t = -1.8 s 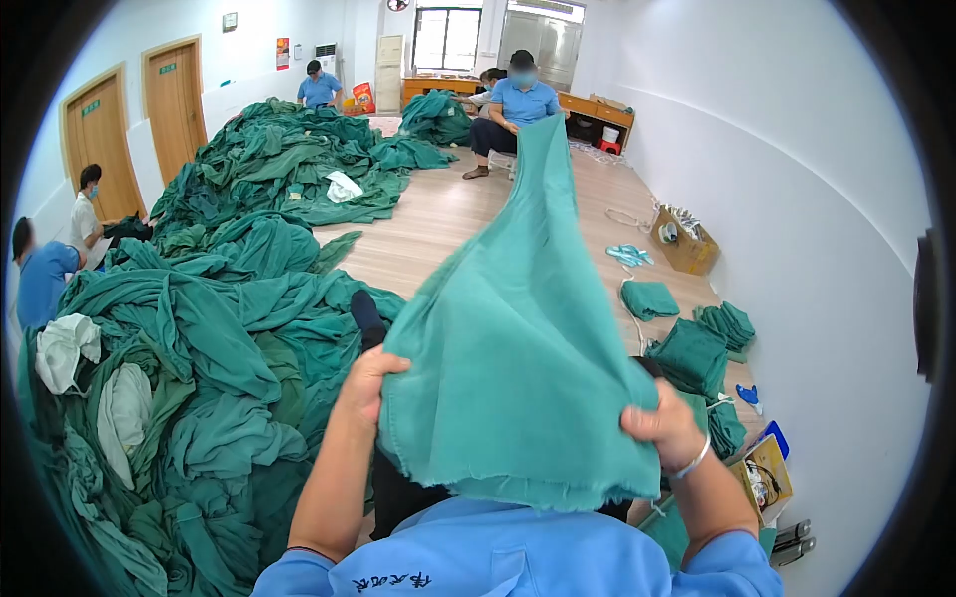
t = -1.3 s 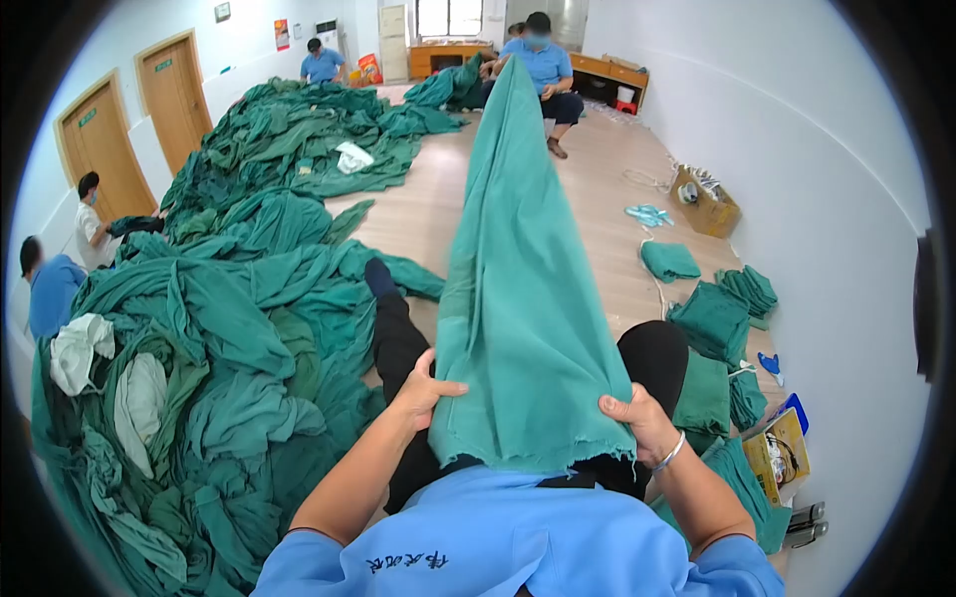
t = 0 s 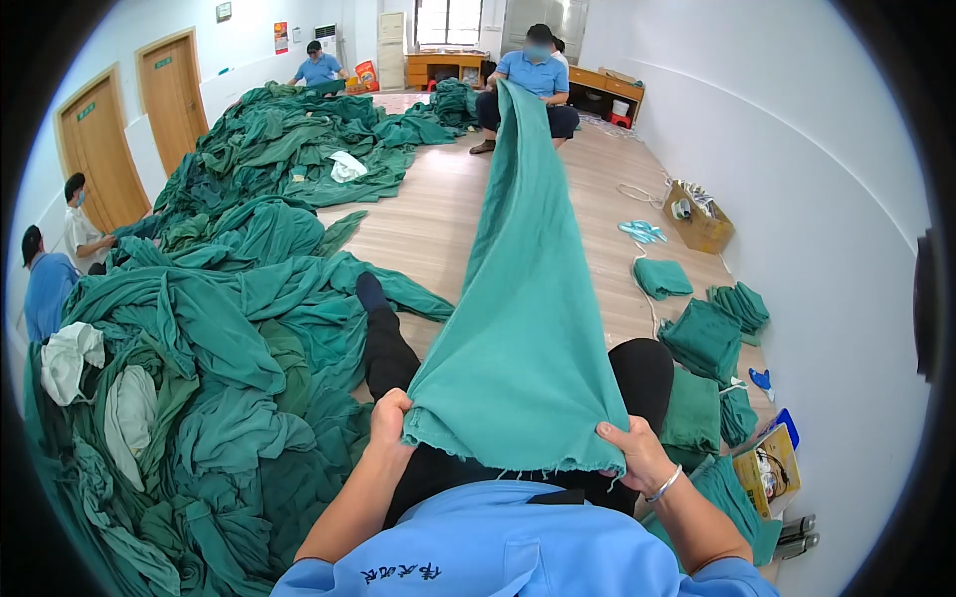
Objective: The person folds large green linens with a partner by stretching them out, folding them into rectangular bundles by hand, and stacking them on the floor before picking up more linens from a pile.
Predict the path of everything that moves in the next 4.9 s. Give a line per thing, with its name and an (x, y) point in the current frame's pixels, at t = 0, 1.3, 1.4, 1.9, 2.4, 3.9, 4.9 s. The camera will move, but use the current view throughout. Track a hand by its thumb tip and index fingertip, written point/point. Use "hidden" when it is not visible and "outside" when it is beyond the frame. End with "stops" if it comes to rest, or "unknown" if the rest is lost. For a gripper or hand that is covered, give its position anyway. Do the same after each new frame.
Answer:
large green linen sheet: (523, 298) (548, 253) (545, 273) (548, 282) (534, 294) (539, 324) (533, 297)
left hand: (404, 405)/(417, 398) (504, 347)/(501, 347) (498, 386)/(497, 385) (491, 433)/(488, 432) (484, 449)/(483, 450) (488, 414)/(487, 414) (492, 350)/(486, 346)
right hand: (603, 424)/(591, 428) (636, 349)/(632, 355) (627, 383)/(624, 390) (599, 438)/(604, 443) (598, 437)/(614, 436) (593, 423)/(570, 404) (571, 346)/(571, 344)

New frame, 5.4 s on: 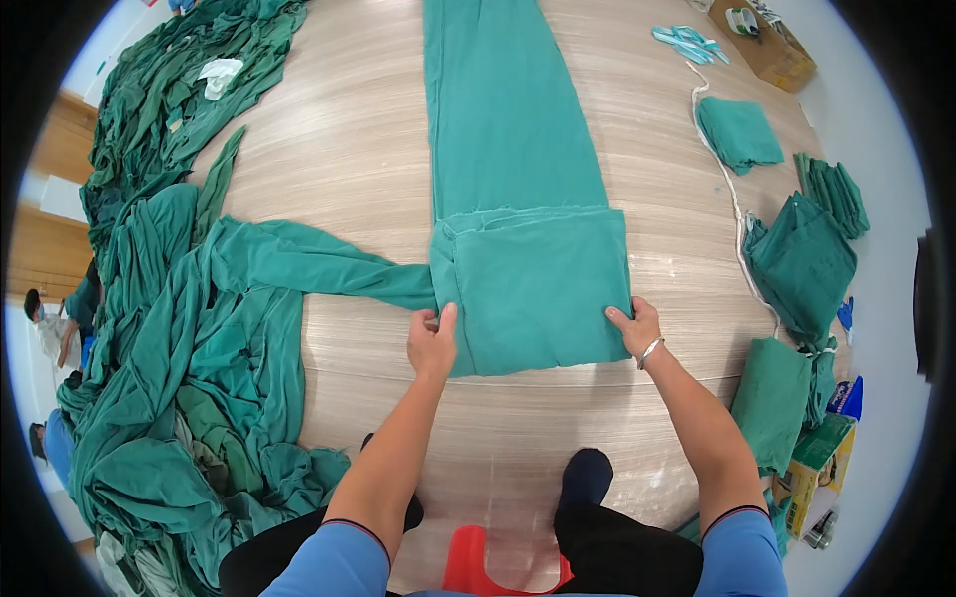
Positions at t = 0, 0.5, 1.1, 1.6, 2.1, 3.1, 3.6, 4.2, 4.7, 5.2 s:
large green linen sheet: (520, 201) (510, 166) (495, 97) (491, 101) (496, 135) (553, 278) (551, 281) (563, 263) (556, 276) (546, 266)
left hand: (453, 314)/(437, 319) (444, 283)/(459, 291) (459, 191)/(431, 188) (440, 213)/(437, 215) (374, 130)/(402, 135) (469, 367)/(452, 364) (453, 361)/(451, 357) (473, 381)/(463, 370) (378, 220)/(410, 237) (494, 290)/(482, 278)
right hand: (607, 311)/(614, 306) (626, 279)/(621, 293) (588, 185)/(610, 181) (592, 215)/(595, 216) (648, 132)/(627, 150) (572, 207)/(568, 194) (564, 301)/(567, 290) (607, 301)/(637, 267) (697, 265)/(666, 286) (598, 295)/(597, 291)

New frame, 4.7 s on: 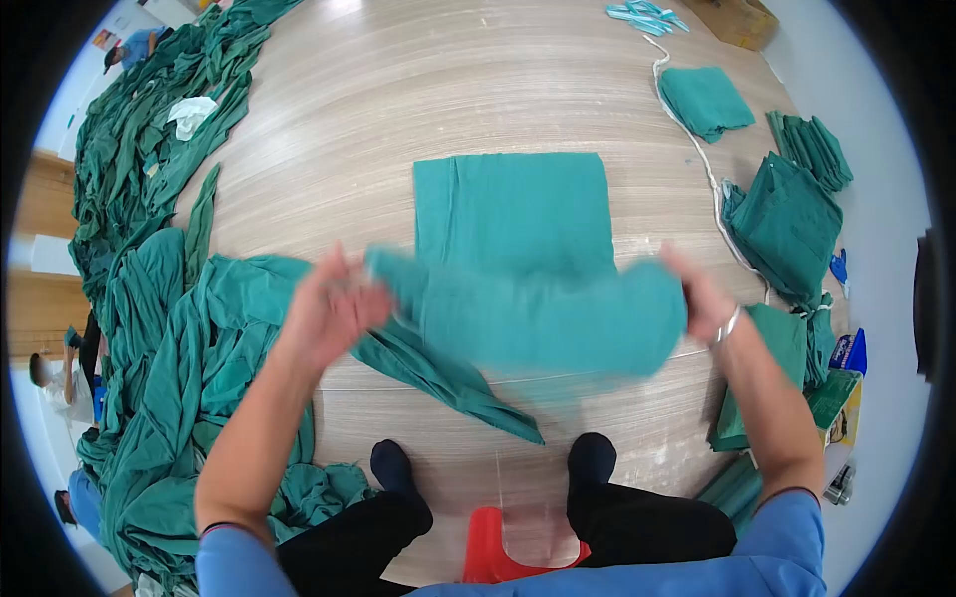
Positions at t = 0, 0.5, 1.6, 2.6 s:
large green linen sheet: (520, 281) (521, 264) (758, 549) hidden
green long-sleeved gown: (232, 296) (232, 296) (184, 386) (166, 535)
left hand: (345, 254)/(380, 262) (473, 295)/(463, 283) (434, 426)/(435, 442) outside/(700, 595)
right hand: (664, 248)/(636, 272) (575, 286)/(575, 281) (714, 562)/(699, 553) (400, 562)/(362, 490)

